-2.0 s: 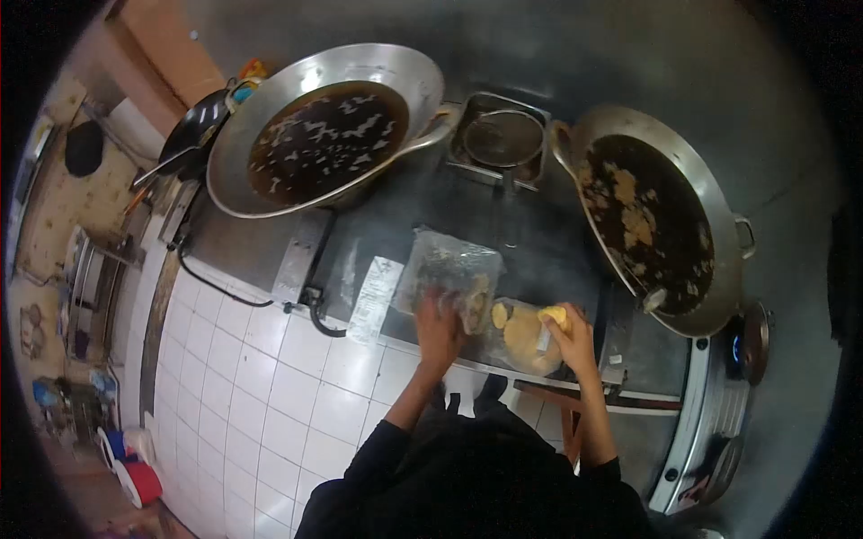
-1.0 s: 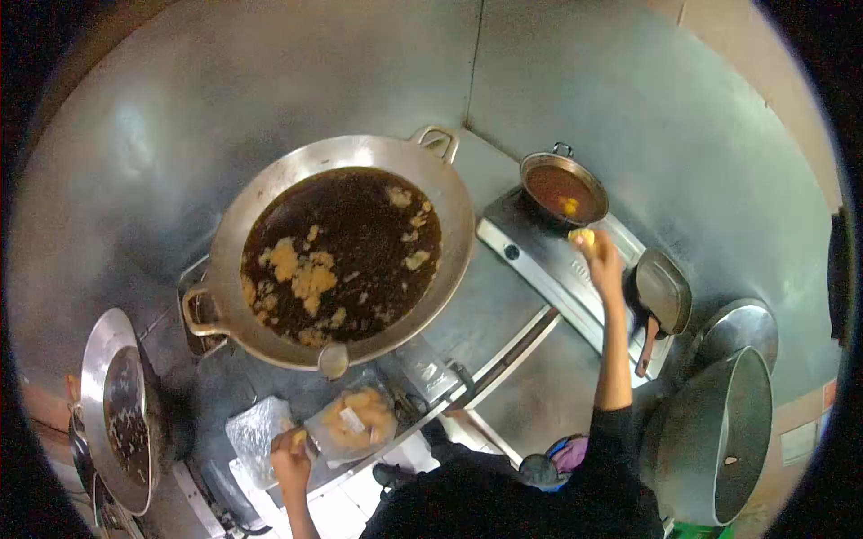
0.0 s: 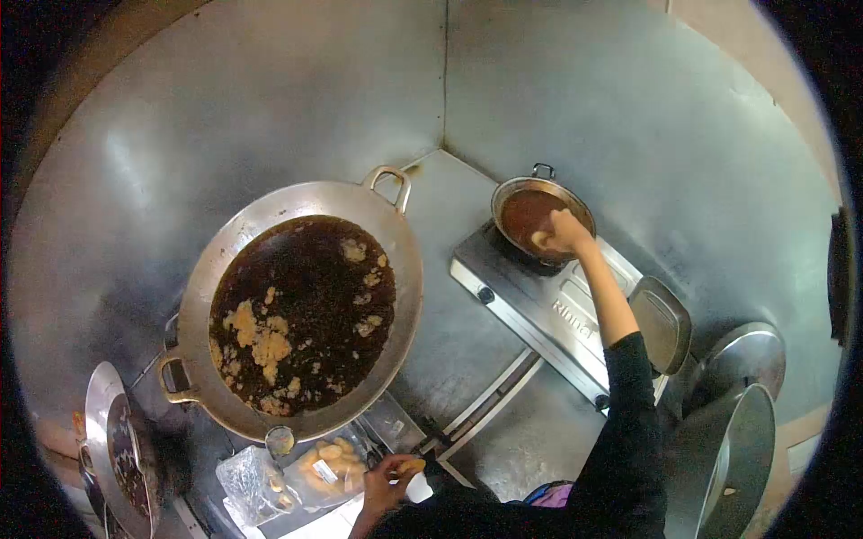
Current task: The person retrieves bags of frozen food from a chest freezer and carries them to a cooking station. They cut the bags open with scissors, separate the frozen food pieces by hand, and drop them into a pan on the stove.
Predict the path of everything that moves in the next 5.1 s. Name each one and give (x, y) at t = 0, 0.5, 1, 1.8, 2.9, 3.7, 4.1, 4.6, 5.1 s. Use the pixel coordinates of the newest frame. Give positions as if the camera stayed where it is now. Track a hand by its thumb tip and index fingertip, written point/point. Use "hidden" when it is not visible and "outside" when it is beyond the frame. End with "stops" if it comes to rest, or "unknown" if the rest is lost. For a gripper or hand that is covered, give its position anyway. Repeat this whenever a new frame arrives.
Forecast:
single yellow food piece: (411, 466) (445, 442) (512, 273) hidden hidden hidden hidden (514, 238) (514, 238)
clump of pale frozen food pieces: (279, 492) (279, 492) (279, 492) (279, 492) hidden (280, 497) (267, 501) (362, 475) (577, 239)
left hand: (415, 471)/(408, 459) (435, 448)/(439, 430) (464, 395)/(468, 384) (289, 516)/(282, 510) (295, 520)/(255, 512) (301, 513)/(257, 508) (302, 512)/(258, 506) stops
right hand: (541, 239)/(547, 229) (476, 346)/(470, 339) (515, 280)/(512, 265) (474, 377)/(468, 378) (296, 501)/(280, 486) (287, 500)/(280, 493) (277, 503)/(265, 496) (364, 472)/(363, 456) (574, 246)/(589, 233)

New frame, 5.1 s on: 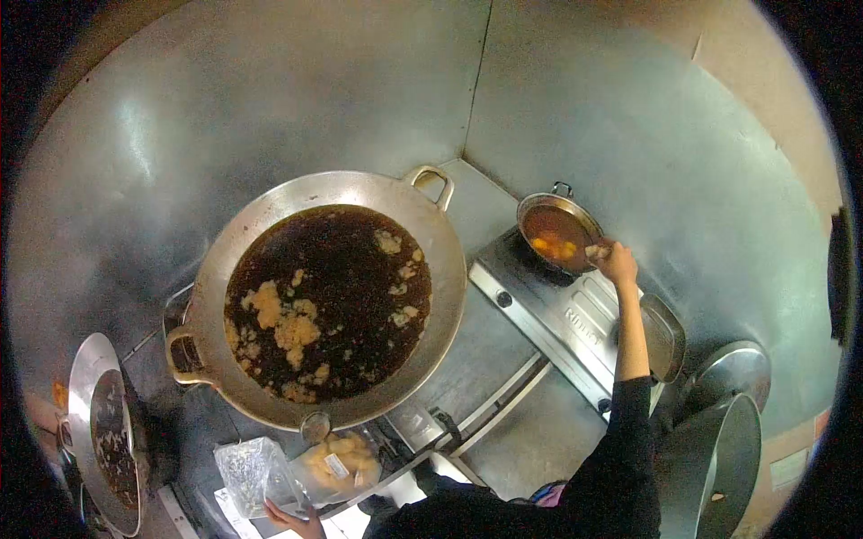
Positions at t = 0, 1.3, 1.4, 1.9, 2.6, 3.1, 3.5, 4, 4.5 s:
clump of pale frozen food pieces: (596, 252) hidden hidden hidden (576, 243) (578, 250) (572, 262) stops
left hand: (310, 505)/(267, 501) (311, 507)/(267, 501) (311, 508)/(266, 501) (313, 509)/(269, 504) (307, 508)/(271, 498) (305, 507)/(271, 495) (305, 512)/(279, 497) (311, 508)/(339, 516) (326, 501)/(341, 508)
right hand: (593, 258)/(607, 248) (509, 307)/(513, 297) (502, 310)/(507, 300) (507, 310)/(513, 298) (585, 255)/(592, 247) (599, 237)/(599, 232) (515, 357)/(503, 354) (320, 483)/(301, 478) (305, 451)/(299, 448)

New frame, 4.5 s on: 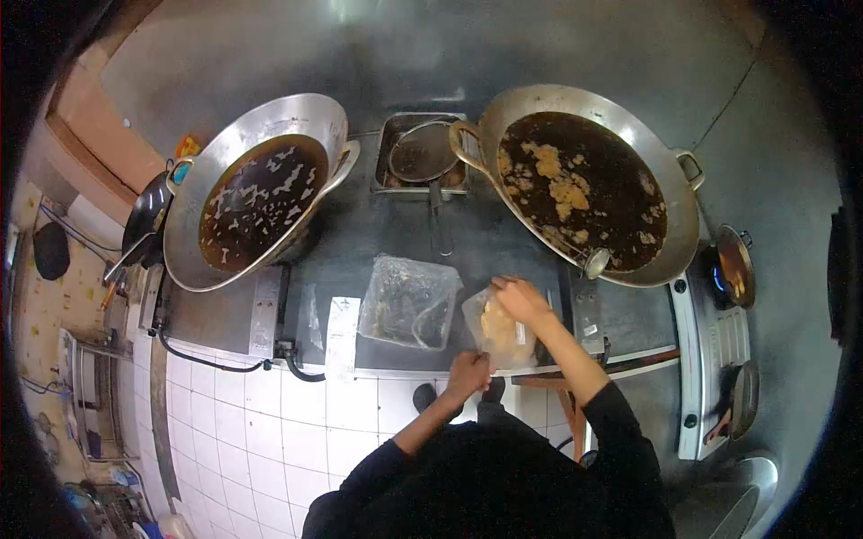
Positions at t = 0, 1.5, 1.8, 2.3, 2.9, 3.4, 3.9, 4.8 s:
clear bag of yellow frozen food: (502, 326) (491, 362) (493, 361) (490, 343) (485, 339) (485, 354) (340, 428) (353, 397)
scissors: (556, 334) (556, 334) (556, 334) (552, 325) (585, 325) (593, 322) stops
clear plastic strip: (314, 318) (314, 318) (314, 318) (314, 318) (314, 318) (314, 318) (304, 310) (401, 304)
left hand: (486, 355)/(490, 370) (473, 355)/(473, 359) (511, 370)/(499, 337) (499, 362)/(503, 329) (488, 362)/(484, 324) (488, 370)/(477, 353) (339, 439)/(329, 429) (338, 402)/(337, 396)
right hand: (502, 298)/(497, 293) (533, 349)/(540, 347) (536, 351)/(538, 346) (542, 344)/(556, 333) (577, 327)/(597, 316) (523, 304)/(523, 306) (307, 327)/(301, 313) (406, 309)/(405, 304)

